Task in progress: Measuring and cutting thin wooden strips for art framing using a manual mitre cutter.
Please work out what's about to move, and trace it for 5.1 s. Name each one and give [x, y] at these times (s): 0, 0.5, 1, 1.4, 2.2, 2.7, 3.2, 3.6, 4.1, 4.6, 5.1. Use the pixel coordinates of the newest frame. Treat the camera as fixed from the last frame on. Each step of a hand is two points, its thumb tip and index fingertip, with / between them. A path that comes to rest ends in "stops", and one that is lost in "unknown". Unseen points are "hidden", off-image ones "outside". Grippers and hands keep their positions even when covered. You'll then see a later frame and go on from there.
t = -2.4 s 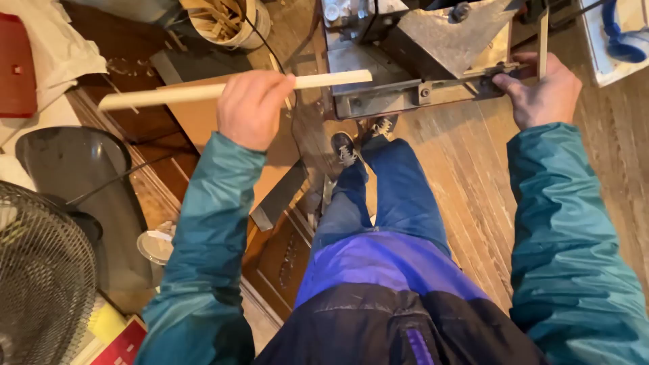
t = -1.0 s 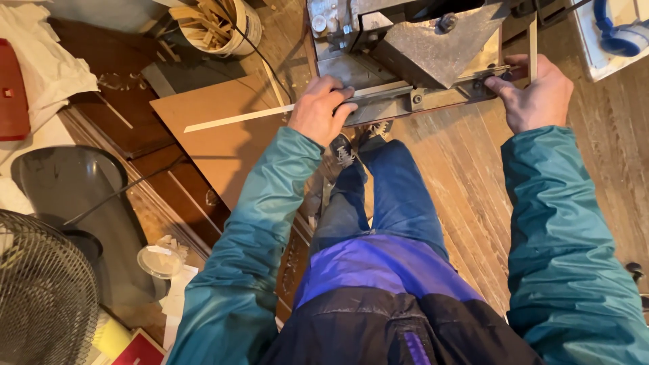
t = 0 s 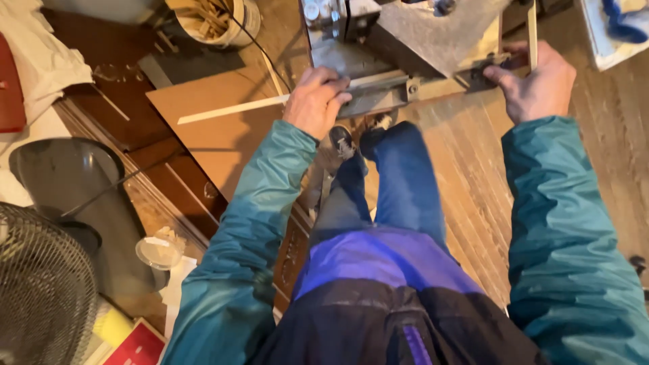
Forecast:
shorter thin wooden strip: [294, 98] [266, 97] [247, 108] [281, 101] [292, 100] [289, 98] [290, 99] [305, 96] [243, 128] [275, 92] [282, 101]
left hand: [348, 97]/[347, 81] [294, 101]/[311, 88] [281, 112]/[298, 93] [319, 104]/[327, 87] [341, 98]/[336, 84] [341, 96]/[337, 83] [343, 97]/[340, 85] [336, 107]/[336, 84] [290, 129]/[316, 111] [315, 97]/[338, 76] [355, 104]/[355, 82]

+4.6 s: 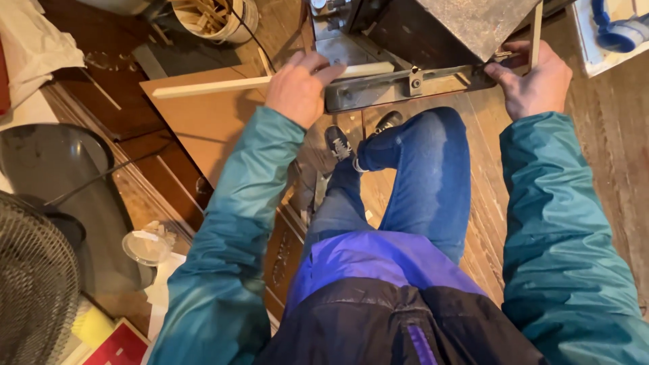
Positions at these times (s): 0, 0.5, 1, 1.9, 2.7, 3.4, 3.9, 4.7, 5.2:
shorter thin wooden strip: [276, 80] [283, 90] [283, 91] [286, 89] [286, 89] [287, 88] [285, 96] [245, 134] [400, 221]
longer thin wooden strip: [536, 43] [532, 41] [529, 42] [528, 38] [528, 39] [529, 41] [531, 44] [545, 33] [553, 199]
left hand: [316, 87]/[340, 66] [356, 96]/[357, 73] [351, 93]/[358, 74] [348, 90]/[364, 70] [348, 91]/[363, 70] [350, 93]/[364, 72] [319, 96]/[340, 69] [313, 134]/[320, 118] [443, 213]/[445, 209]
right hand: [493, 72]/[510, 54] [490, 71]/[509, 48] [488, 72]/[507, 49] [487, 69]/[504, 51] [486, 70]/[505, 51] [490, 68]/[506, 50] [490, 73]/[509, 55] [499, 63]/[521, 43] [520, 184]/[508, 178]

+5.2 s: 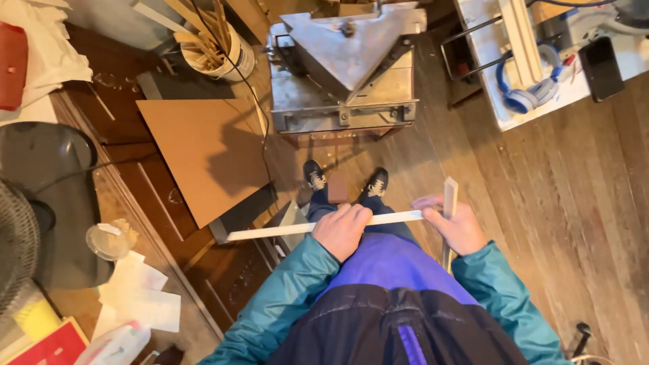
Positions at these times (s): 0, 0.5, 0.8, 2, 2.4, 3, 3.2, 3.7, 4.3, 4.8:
shorter thin wooden strip: [327, 225] [342, 225] [387, 199] [350, 248] [348, 195] [366, 148] [363, 146] [363, 151] stops
longer thin wooden strip: [448, 221] [463, 220] [486, 192] [506, 214] [502, 165] [515, 84] [524, 85] [541, 81] stops
left hand: [362, 223]/[363, 219] [397, 232]/[400, 228] [405, 202]/[397, 178] [392, 239]/[390, 222] [381, 184]/[393, 155] [403, 124]/[401, 97] [402, 118]/[396, 94] [404, 112]/[397, 97] [407, 115]/[398, 103] [406, 110]/[392, 98]
right hand: [424, 206]/[418, 202] [445, 231]/[448, 224] [471, 206]/[483, 206] [434, 197]/[440, 182] [424, 158]/[422, 144] [426, 94]/[432, 91] [421, 94]/[433, 90] [416, 96]/[432, 96] [422, 95]/[418, 93] [420, 96]/[428, 108]

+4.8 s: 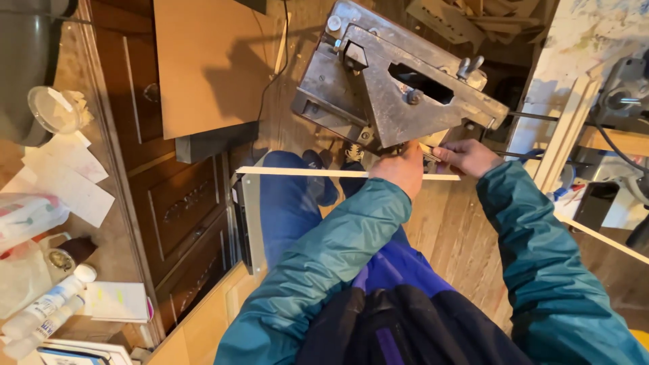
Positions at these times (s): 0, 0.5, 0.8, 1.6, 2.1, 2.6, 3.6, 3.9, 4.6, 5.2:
shorter thin wooden strip: [348, 173] [346, 172] [349, 169] [347, 166] [348, 166] [351, 168] [350, 169] [349, 169] [346, 167] [369, 189]
longer thin wooden strip: [542, 208] [534, 207] [539, 206] [539, 207] [543, 210] [545, 209] [542, 207] [543, 206] [539, 208] [532, 221]
left hand: [414, 159]/[408, 140] [413, 158]/[409, 144] [413, 164]/[408, 130] [414, 159]/[409, 133] [413, 159]/[409, 136] [414, 161]/[411, 141] [414, 154]/[412, 134] [414, 155]/[413, 139] [413, 154]/[404, 127] [420, 185]/[430, 162]
right hand: [434, 151]/[435, 162] [434, 152]/[440, 165] [436, 150]/[445, 166] [434, 148]/[442, 161] [436, 147]/[443, 162] [436, 147]/[446, 162] [434, 146]/[444, 162] [434, 146]/[445, 161] [434, 146]/[442, 159] [469, 175]/[469, 200]

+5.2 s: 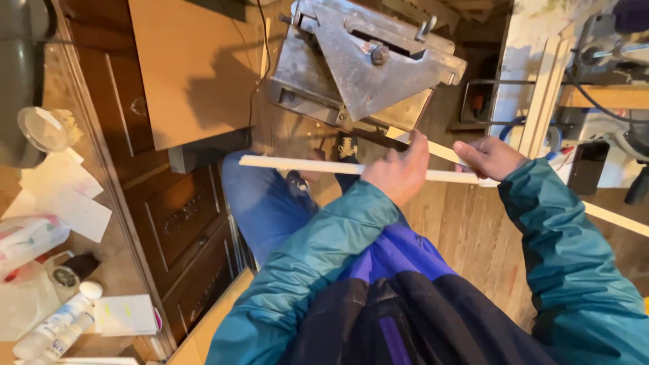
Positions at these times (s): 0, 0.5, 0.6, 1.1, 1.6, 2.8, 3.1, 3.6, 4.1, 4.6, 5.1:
shorter thin wooden strip: [360, 169] [301, 185] [301, 196] [209, 174] [263, 167] [270, 185] [275, 187] [236, 166] [209, 165] [197, 154] [206, 162]
longer thin wooden strip: [527, 186] [505, 212] [493, 220] [380, 224] [290, 190] [293, 214] [298, 223] [300, 210] [276, 204] [267, 187] [267, 194]
left hand: [410, 160]/[417, 135] [331, 176]/[324, 162] [338, 187]/[330, 171] [172, 152]/[206, 145] [249, 160]/[278, 145] [266, 177]/[255, 138] [261, 173]/[245, 135] [142, 124]/[120, 104] [107, 141]/[90, 127] [101, 135]/[83, 123] [113, 140]/[95, 129]
right hand: [459, 148]/[464, 174] [444, 175]/[446, 201] [432, 183]/[434, 208] [376, 219]/[369, 225] [284, 191]/[292, 183] [285, 221]/[291, 202] [287, 225]/[304, 202] [351, 253]/[357, 234] [429, 268]/[436, 261] [426, 247]/[432, 235] [412, 249]/[422, 235]

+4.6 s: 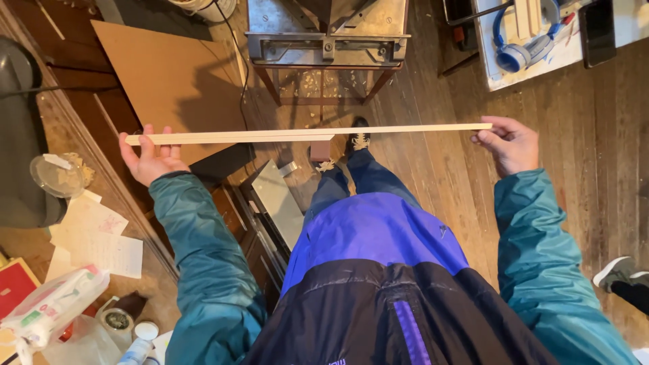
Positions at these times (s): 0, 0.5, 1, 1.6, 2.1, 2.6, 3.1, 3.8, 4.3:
shorter thin wooden strip: [230, 139] [241, 144] [297, 148] [295, 151] [290, 152] [290, 153] [294, 151] [317, 152] [356, 159]
longer thin wooden strip: [309, 132] [311, 139] [383, 157] [386, 158] [380, 157] [380, 160] [384, 164] [501, 14] outside
left hand: [142, 138]/[122, 134] [154, 141]/[135, 137] [220, 133]/[200, 126] [221, 138]/[203, 133] [219, 143]/[201, 138] [220, 142]/[202, 137] [223, 137]/[205, 131] [236, 133]/[210, 130] [274, 151]/[247, 152]
right hand: [482, 133]/[483, 120] [470, 139]/[474, 126] [368, 166]/[373, 151] [369, 163]/[371, 155] [361, 168]/[366, 154] [361, 166]/[369, 157] [363, 168]/[369, 159] [507, 95]/[511, 80] outside

